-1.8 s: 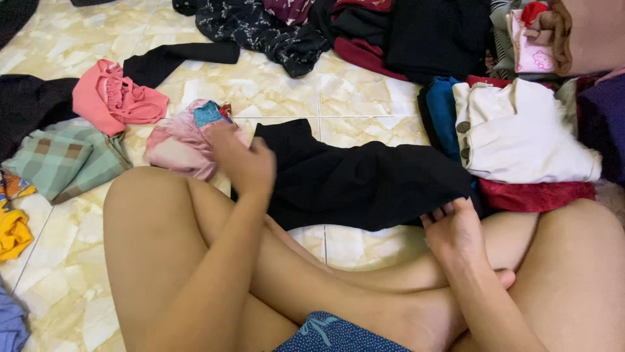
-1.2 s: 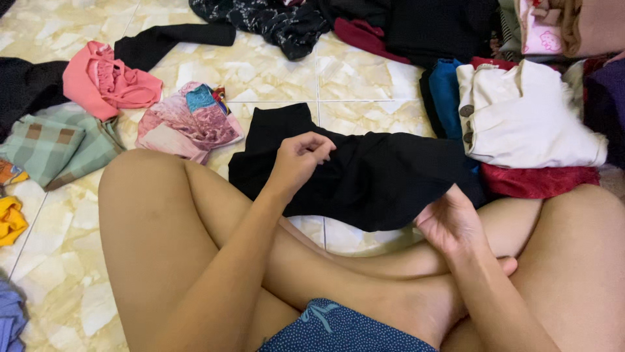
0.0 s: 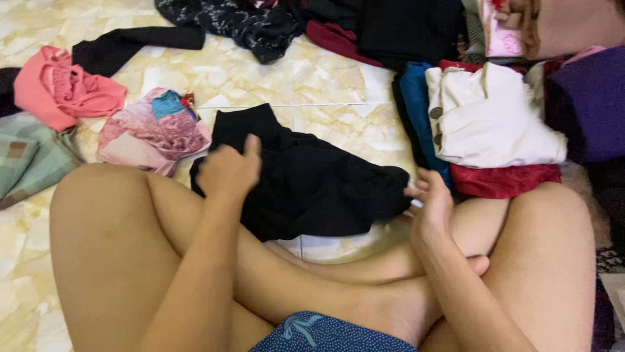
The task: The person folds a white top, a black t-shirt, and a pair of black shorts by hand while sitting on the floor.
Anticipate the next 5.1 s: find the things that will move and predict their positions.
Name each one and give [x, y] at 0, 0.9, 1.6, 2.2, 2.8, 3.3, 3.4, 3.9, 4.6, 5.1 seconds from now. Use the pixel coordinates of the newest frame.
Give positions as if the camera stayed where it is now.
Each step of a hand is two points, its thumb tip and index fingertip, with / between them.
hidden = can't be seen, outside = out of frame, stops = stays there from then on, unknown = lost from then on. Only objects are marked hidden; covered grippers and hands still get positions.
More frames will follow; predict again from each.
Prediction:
black t-shirt with white G logo: [303, 181] [314, 55] [295, 136] [322, 140] [334, 201] [330, 70] [297, 50] [302, 130] [248, 114] [248, 120]
right hand: [414, 181]/[417, 190] [467, 73]/[474, 20] [387, 203]/[374, 197] [380, 179]/[372, 182] [343, 264]/[334, 240] [435, 133]/[424, 81] [433, 132]/[428, 71] [378, 187]/[382, 211] [437, 152]/[437, 145] [391, 69]/[382, 68]

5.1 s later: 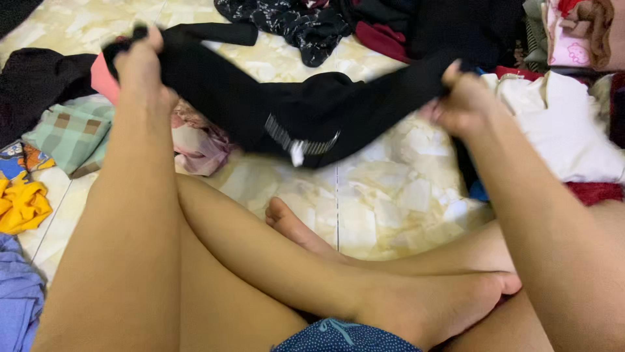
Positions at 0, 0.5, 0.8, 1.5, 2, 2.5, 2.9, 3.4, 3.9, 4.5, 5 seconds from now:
black t-shirt with white G logo: [298, 112] [301, 124] [303, 124] [320, 111] [337, 132] [329, 156] [332, 161] [338, 172] [369, 133] [365, 109] [365, 101]
left hand: [158, 35]/[146, 39] [165, 150]/[136, 139] [236, 176]/[241, 169] [254, 145]/[255, 135] [289, 123]/[274, 136] [357, 155]/[352, 174] [354, 154]/[354, 173] [369, 132]/[370, 160] [446, 7]/[431, 46] outside outside
right hand: [446, 69]/[436, 69] [445, 159]/[463, 149] [387, 186]/[375, 176] [406, 150]/[411, 142] [448, 148]/[446, 155] [380, 166]/[378, 167] [376, 175]/[363, 143] [389, 166]/[367, 138] [423, 165]/[433, 146] [421, 134]/[420, 141] [454, 137]/[443, 131]

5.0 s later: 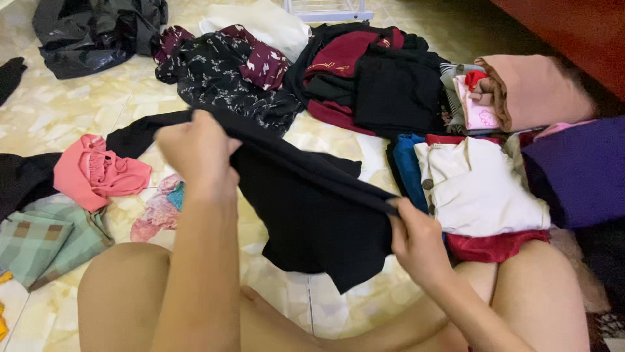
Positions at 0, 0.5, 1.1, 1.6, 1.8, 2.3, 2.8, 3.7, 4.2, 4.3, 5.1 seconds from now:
black t-shirt with white G logo: [312, 200] [331, 83] [283, 191] [282, 190] [284, 188] [286, 190] [289, 195] [286, 195] [321, 209] [329, 227] [357, 254]
left hand: [204, 122]/[210, 129] outside/[177, 4] [216, 222]/[206, 237] [255, 229]/[239, 243] [295, 242]/[288, 258] [290, 254]/[270, 256] [277, 260]/[281, 250] [240, 228]/[238, 225] [303, 187]/[277, 166] [304, 210]/[287, 205] [375, 257]/[364, 256]
right hand: [395, 219]/[385, 215] [433, 114]/[447, 106] [307, 277]/[319, 269] [326, 214]/[332, 217] [329, 237]/[334, 233] [289, 210]/[310, 218] [315, 235]/[336, 234] [283, 252]/[266, 231] [324, 229]/[317, 236] [334, 237]/[325, 246] [394, 243]/[390, 254]

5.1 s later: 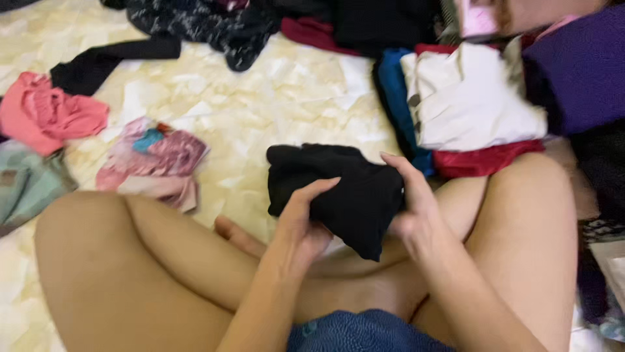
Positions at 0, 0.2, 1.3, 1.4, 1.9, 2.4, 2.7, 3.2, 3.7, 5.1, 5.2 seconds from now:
black t-shirt with white G logo: [340, 191] [332, 200] [450, 106] stops
black long pants: [103, 61] [103, 61] [103, 61] [103, 61] [103, 61] [103, 61] [103, 61] outside [245, 143] [351, 168] [355, 168]
left hand: [347, 175]/[340, 181] [335, 196]/[325, 180] [374, 233]/[373, 231] [370, 236]/[374, 230] [158, 168]/[156, 167] [8, 177]/outside [3, 178]/outside outside [300, 174]/[274, 150] [423, 200]/[423, 195] [421, 202]/[423, 197]
right hand: [371, 164]/[368, 180] [357, 178]/[361, 182] [374, 228]/[380, 229] [374, 231]/[378, 231] [143, 219]/[147, 214] [53, 230]/[78, 199] [63, 223]/[78, 195] [69, 225]/[92, 192] [335, 181]/[344, 160] [456, 188]/[436, 177] [455, 189]/[438, 180]

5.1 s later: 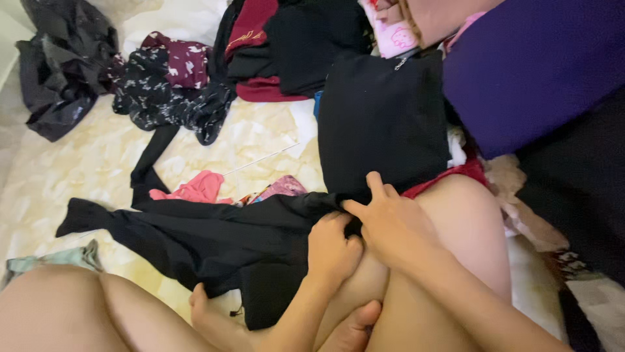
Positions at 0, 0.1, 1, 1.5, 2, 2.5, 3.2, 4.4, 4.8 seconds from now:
black long pants: [249, 240] [249, 241] [255, 241] [235, 257] [213, 254] [160, 256] [199, 231] [190, 229] [194, 220]
left hand: [351, 244]/[358, 233] [350, 245]/[358, 236] [354, 243]/[357, 242] [350, 251]/[352, 233] [316, 294]/[284, 267] [181, 260]/[178, 255] [220, 248]/[219, 244] [236, 295]/[235, 250] [221, 270]/[213, 246]
right hand: [372, 230]/[355, 220] [371, 232]/[357, 223] [361, 226]/[360, 230] [360, 232]/[362, 231] [361, 219]/[374, 227] [285, 235]/[301, 246] [309, 208]/[313, 212] [286, 272]/[276, 238] [315, 232]/[307, 208]

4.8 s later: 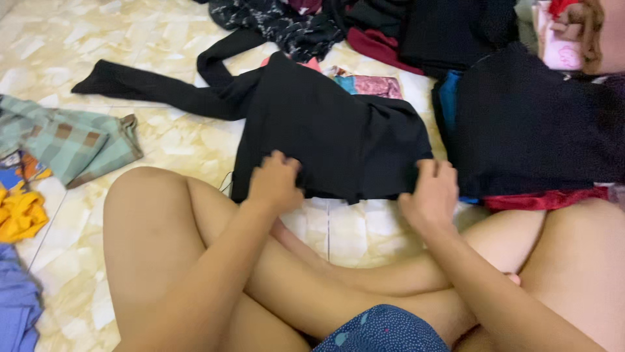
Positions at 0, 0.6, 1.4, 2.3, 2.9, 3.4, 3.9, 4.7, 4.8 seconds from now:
black long pants: [317, 135] [314, 135] [315, 137] [317, 141] [309, 138] [320, 145] [342, 146] [356, 155] [358, 152]
left hand: [300, 199]/[295, 173] [218, 182]/[209, 176] [225, 177]/[219, 177] [336, 213]/[327, 192] [338, 192]/[339, 176] [381, 208]/[388, 213] [409, 223]/[410, 200] [368, 192]/[344, 210] [370, 192]/[343, 209]
right hand: [412, 200]/[416, 173] [427, 202]/[430, 182] [427, 206]/[424, 184] [402, 201]/[387, 177] [353, 229]/[348, 206] [306, 210]/[316, 199] [359, 168]/[354, 183] [353, 212]/[364, 226] [358, 215]/[367, 228]

